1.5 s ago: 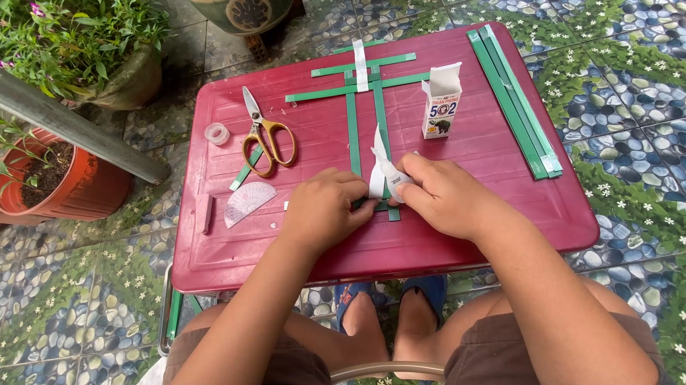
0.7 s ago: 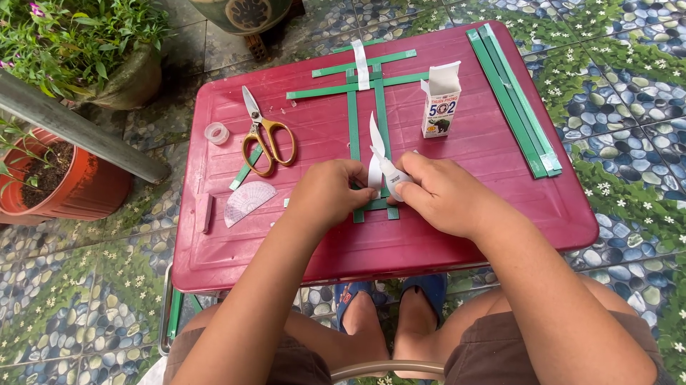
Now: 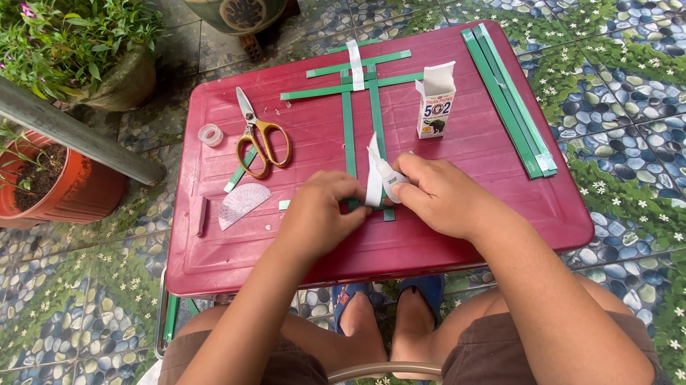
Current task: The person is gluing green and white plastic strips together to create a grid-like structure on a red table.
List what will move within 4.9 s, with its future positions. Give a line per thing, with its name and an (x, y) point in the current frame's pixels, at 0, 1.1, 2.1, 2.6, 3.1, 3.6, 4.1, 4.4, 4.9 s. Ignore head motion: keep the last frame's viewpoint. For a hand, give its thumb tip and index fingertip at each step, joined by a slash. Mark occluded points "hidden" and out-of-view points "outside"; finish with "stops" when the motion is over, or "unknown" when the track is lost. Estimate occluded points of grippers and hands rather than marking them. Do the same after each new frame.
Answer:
small white glue bottle: (392, 181) (391, 178) (390, 178) (400, 186) (398, 185) (400, 181) (401, 178) (407, 174) (408, 174)
long white plastic strip: (374, 180) (379, 239) (376, 241) (374, 225) (373, 226) stops
left hand: (364, 211)/(368, 203) (396, 284)/(400, 258) (355, 190)/(359, 185) (357, 193)/(358, 182) (361, 193)/(359, 179) (366, 196)/(350, 194) (367, 196)/(355, 188) (362, 193)/(352, 178) (366, 202)/(353, 173)
right hand: (398, 188)/(400, 189) (396, 185)/(412, 190) (391, 184)/(391, 190) (399, 191)/(389, 197) (398, 190)/(386, 195) (399, 189)/(397, 190) (400, 186)/(398, 187) (406, 186)/(403, 181) (415, 176)/(411, 170)

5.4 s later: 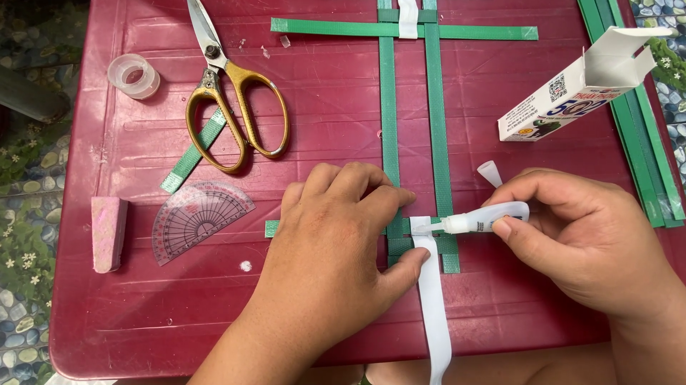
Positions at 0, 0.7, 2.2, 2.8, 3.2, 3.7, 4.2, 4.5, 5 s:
left hand: (425, 255)/(411, 205) (425, 258)/(405, 213) (410, 248)/(402, 214) stops

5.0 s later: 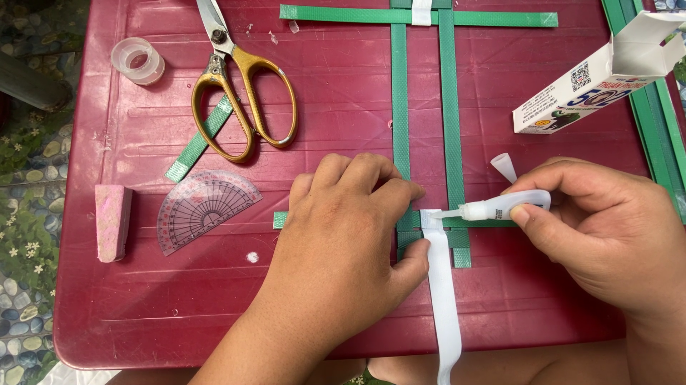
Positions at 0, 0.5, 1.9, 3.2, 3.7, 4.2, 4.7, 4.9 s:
small white glue bottle: (504, 206) (508, 205) (530, 198) (464, 213) (464, 219) stops
left hand: (423, 244)/(412, 209) (423, 244)/(408, 211) (428, 245)/(420, 205) (465, 239)/(469, 210) (462, 249)/(466, 217) stops
right hand: (512, 206)/(505, 198) (516, 203)/(509, 195) (547, 197)/(535, 191) (521, 219)/(500, 206) (561, 203)/(544, 191) (544, 212)/(522, 204) (540, 213)/(519, 205) (536, 209)/(515, 201)

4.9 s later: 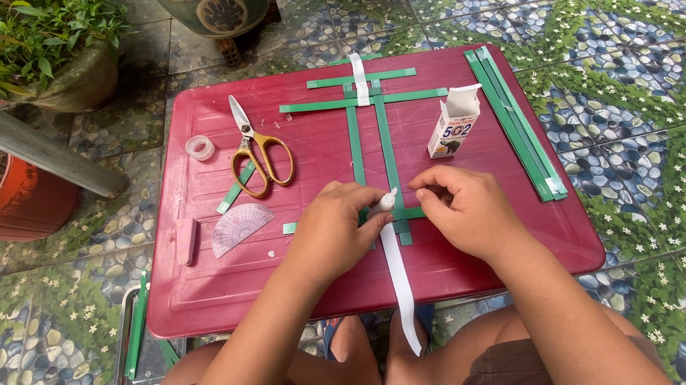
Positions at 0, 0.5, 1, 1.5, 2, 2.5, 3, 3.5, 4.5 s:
small white glue bottle: (387, 201) (395, 192) (390, 193) (385, 193) (387, 190) (378, 188) (374, 196) (387, 191) (471, 144)
left hand: (385, 218)/(387, 202) (386, 215)/(384, 161) (391, 250)/(372, 190) (391, 251)/(371, 193) (390, 251)/(370, 193) (389, 250)/(371, 195) (390, 250)/(369, 197) (390, 248)/(370, 192) (377, 259)/(376, 216)
right hand: (424, 190)/(412, 187) (392, 203)/(397, 193) (388, 201)/(392, 197) (383, 204)/(387, 197) (386, 200)/(390, 193) (375, 195)/(377, 190) (372, 206)/(377, 199) (385, 201)/(389, 196) (465, 148)/(477, 146)

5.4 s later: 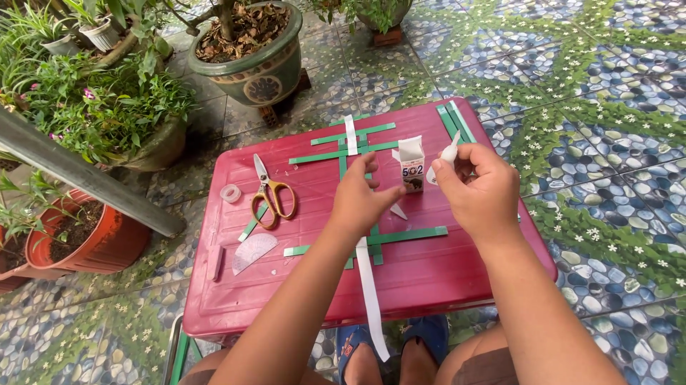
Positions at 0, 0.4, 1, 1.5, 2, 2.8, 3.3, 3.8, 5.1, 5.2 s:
small white glue bottle: (447, 156) (487, 139) (500, 135) (492, 136) (485, 137) (470, 145) stops
502 glue box: (412, 167) (411, 132) (424, 102) stops
left hand: (404, 194)/(373, 157) (425, 151)/(410, 146) (430, 117)/(419, 108) (430, 124)/(412, 96) (333, 232)/(328, 216) (372, 276)/(356, 239) (378, 277)/(365, 244) (340, 249)/(336, 241) (374, 271)/(355, 239) (375, 271)/(359, 246)
right hand: (442, 160)/(448, 161) (478, 141)/(483, 144) (493, 138)/(495, 140) (486, 140)/(488, 141) (477, 143)/(480, 146) (461, 152)/(466, 154) stops

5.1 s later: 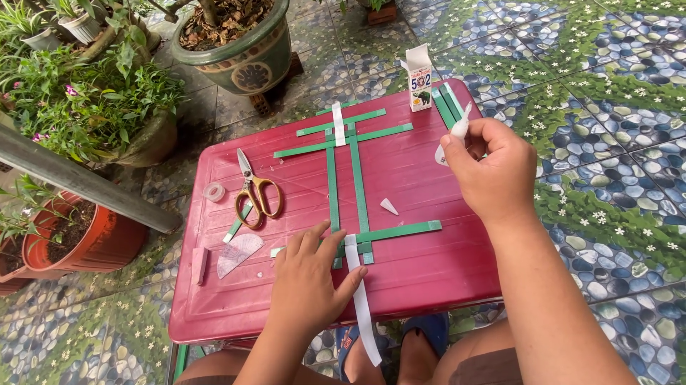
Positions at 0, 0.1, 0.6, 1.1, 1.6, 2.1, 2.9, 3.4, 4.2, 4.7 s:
green plastic strip grid: (345, 181) (345, 181) (345, 181) (345, 181) (345, 181) (345, 181) (345, 181) (345, 181) (277, 82) (333, 175)
long white plastic strip: (361, 299) (361, 299) (361, 299) (361, 299) (361, 299) (361, 299) (361, 299) (360, 306) (264, 112) (363, 212)
left hand: (364, 268)/(343, 234) (365, 268)/(348, 241) (371, 224)/(382, 211) (339, 209)/(352, 199) (278, 229)/(256, 206) (354, 270)/(346, 229) (378, 251)/(375, 221) (381, 241)/(381, 231) (205, 53)/(217, 43) (302, 236)/(298, 221)

